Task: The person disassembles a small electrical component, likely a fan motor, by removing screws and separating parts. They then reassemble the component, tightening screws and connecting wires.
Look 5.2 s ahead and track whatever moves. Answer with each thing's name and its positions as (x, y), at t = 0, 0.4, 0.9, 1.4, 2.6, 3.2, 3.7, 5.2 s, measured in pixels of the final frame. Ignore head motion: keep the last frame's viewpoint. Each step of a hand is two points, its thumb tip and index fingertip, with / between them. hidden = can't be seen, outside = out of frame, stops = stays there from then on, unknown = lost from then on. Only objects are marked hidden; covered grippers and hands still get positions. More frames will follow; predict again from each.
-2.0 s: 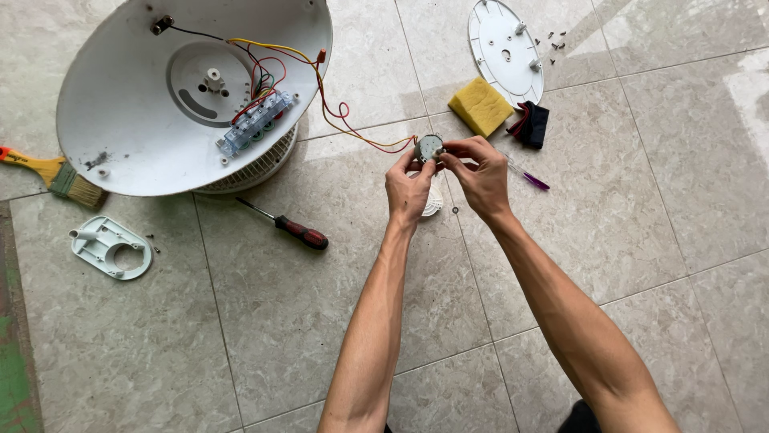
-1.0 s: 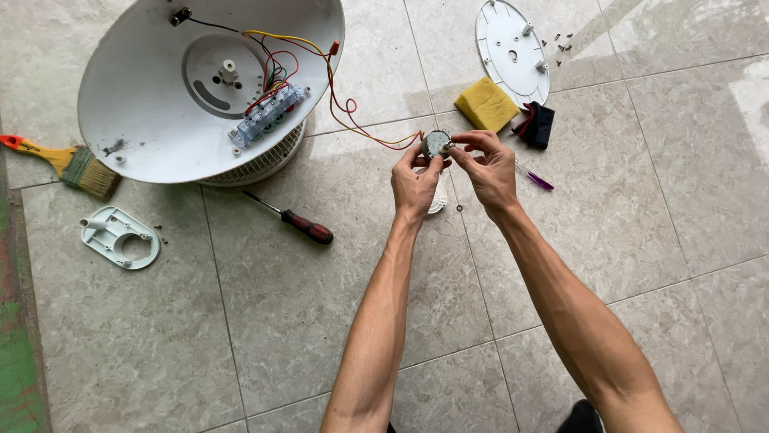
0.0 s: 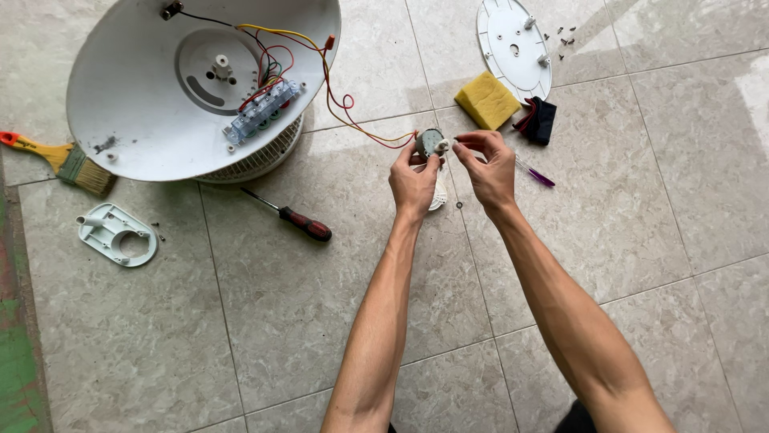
small round metal motor with wires: (430, 143) (427, 150) (432, 153) (429, 153) (434, 148) (428, 149) (422, 149) (389, 147)
white plastic disc with metal link arm: (437, 196) (437, 196) (437, 196) (437, 196) (437, 196) (437, 196) (437, 196) (421, 184)
small metal screw: (454, 143) (458, 178) (459, 169) stops
small metal washer: (459, 204) (459, 204) (458, 198) (457, 185) (445, 152) (434, 152) hidden hidden
left hand: (437, 155)/(425, 140) (433, 161)/(420, 147) (436, 164)/(423, 151) (433, 165)/(421, 152) (437, 159)/(432, 147) (430, 159)/(426, 147) (424, 158)/(423, 148) (391, 160)/(389, 149)
right hand: (455, 148)/(458, 140) (458, 182)/(463, 175) (455, 205)/(459, 197) (450, 191)/(455, 182) (446, 152)/(446, 146) (438, 151)/(438, 146) (430, 160)/(429, 146) (416, 192)/(419, 172)

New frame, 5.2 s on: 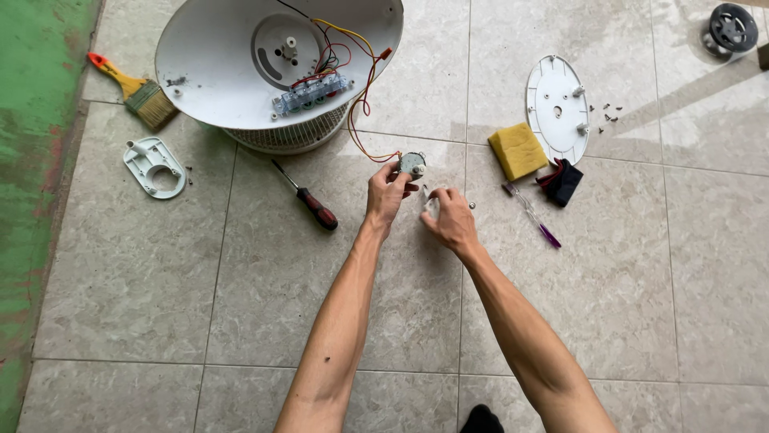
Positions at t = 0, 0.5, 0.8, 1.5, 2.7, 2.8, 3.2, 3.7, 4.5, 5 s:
small round metal motor with wires: (411, 164) (403, 156) (408, 160) (408, 159) (436, 158) (439, 157) (441, 162) (427, 167) (407, 171) (403, 169)
white plastic disc with metal link arm: (433, 208) (452, 193) (443, 192) (432, 195) (455, 197) (455, 196) (455, 203) (439, 212) (419, 216) (416, 217)
small metal screw: (472, 206) (472, 206) (472, 206) (472, 206) (472, 206) (472, 206) (474, 207) (456, 164) (407, 171) hidden
left hand: (409, 175)/(411, 166) (398, 164)/(400, 157) (406, 167)/(408, 163) (397, 158)/(409, 163) (452, 167)/(432, 153) (457, 166)/(437, 153) (457, 170)/(440, 162) (440, 175)/(428, 170) (417, 178)/(415, 178) (414, 176)/(413, 176)
right hand: (425, 213)/(433, 196) (460, 169)/(447, 166) (448, 167)/(437, 164) (434, 172)/(428, 168) (474, 199)/(478, 194) (474, 208)/(479, 200) (473, 210)/(478, 205) (457, 168)/(457, 163) (410, 170)/(409, 165) (406, 173)/(406, 167)

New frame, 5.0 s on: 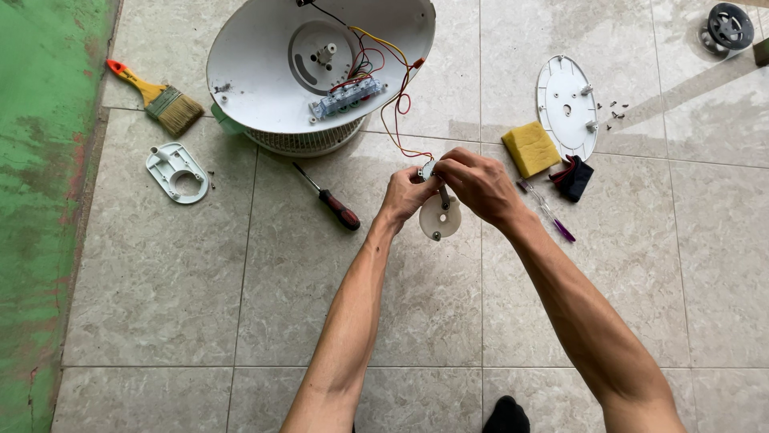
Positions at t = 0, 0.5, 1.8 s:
left hand: (441, 178)/(438, 177) (439, 184)/(435, 180) (439, 197)/(435, 188)

